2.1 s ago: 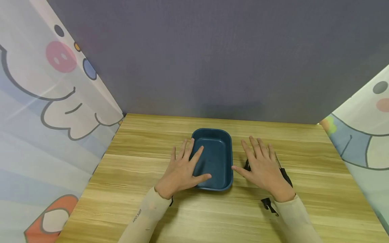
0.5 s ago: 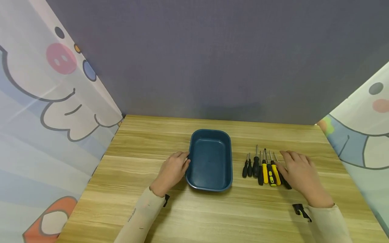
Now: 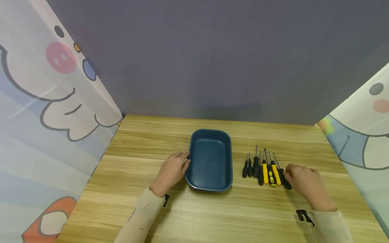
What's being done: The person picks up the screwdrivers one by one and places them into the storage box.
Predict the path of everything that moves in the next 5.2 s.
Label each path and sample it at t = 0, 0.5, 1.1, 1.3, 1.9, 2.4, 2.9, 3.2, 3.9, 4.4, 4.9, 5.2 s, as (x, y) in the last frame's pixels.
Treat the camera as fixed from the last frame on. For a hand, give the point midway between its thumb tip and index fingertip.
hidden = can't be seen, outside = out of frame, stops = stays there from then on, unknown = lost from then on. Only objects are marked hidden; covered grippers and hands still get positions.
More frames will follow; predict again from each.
slim black screwdriver: (282, 173) (282, 172) (282, 171) (282, 169) (268, 156) (242, 147) (213, 144) (204, 150) (200, 165) (200, 160) stops
right hand: (290, 177) (289, 181) (291, 180) (291, 178) (274, 168) (247, 157) (217, 155) (206, 159) (200, 161) (207, 159) (227, 162) (245, 162)

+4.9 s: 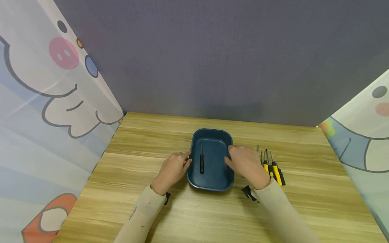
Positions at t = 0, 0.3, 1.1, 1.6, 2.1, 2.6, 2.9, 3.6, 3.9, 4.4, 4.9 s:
thick black screwdriver: (258, 163) (258, 163) (258, 163) (257, 163) (257, 162) (256, 159) (251, 153) (223, 145) (213, 148) (203, 159) (199, 163)
right hand: (229, 162) (247, 163) (264, 171) (262, 169) (260, 170) (259, 166) (255, 161) (224, 154) (213, 156) (200, 160) (197, 161)

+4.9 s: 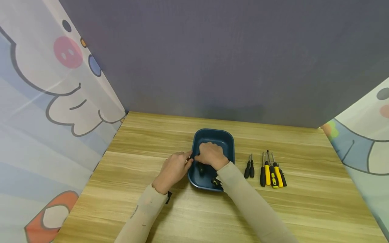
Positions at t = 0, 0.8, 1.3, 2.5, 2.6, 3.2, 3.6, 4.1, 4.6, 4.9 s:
short black screwdriver: (252, 167) (252, 167) (252, 167) (252, 167) (252, 167) (253, 167) (253, 165) (252, 160) (235, 149) (222, 145)
right hand: (199, 161) (208, 160) (224, 160) (259, 172) (258, 172) (257, 173) (257, 172) (257, 167) (239, 157) (225, 154)

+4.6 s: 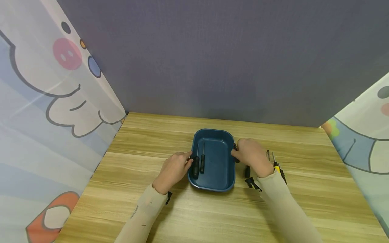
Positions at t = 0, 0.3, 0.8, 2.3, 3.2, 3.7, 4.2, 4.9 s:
short black screwdriver: (235, 149) (221, 145) (203, 151) (206, 162) stops
yellow-handled screwdriver: (268, 178) (268, 178) (268, 178) (268, 178) (268, 178) (268, 178) (268, 168) (265, 168)
right hand: (239, 157) (225, 154) (204, 159) (216, 159) (260, 165) (273, 176) (272, 177) (269, 176)

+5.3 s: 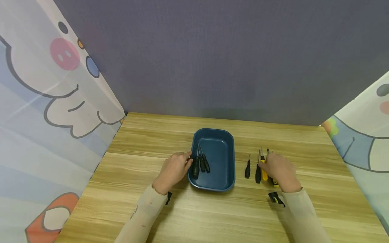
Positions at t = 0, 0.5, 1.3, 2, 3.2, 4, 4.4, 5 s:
yellow-handled screwdriver: (263, 165) (249, 156) (214, 153) (203, 164) stops
right hand: (267, 172) (252, 162) (215, 158) (204, 163) (227, 161) (276, 175) stops

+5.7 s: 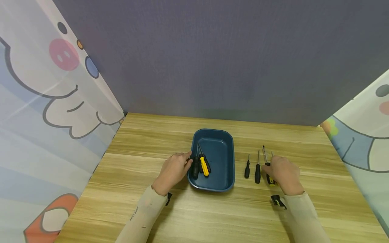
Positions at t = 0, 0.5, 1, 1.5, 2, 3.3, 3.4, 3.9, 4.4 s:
black and yellow flathead screwdriver: (268, 167) (255, 158) (231, 147) (211, 151) (210, 161) (217, 159) stops
right hand: (271, 175) (257, 164) (234, 155) (213, 158) (209, 163) (233, 159) (237, 158) (258, 165) (262, 175)

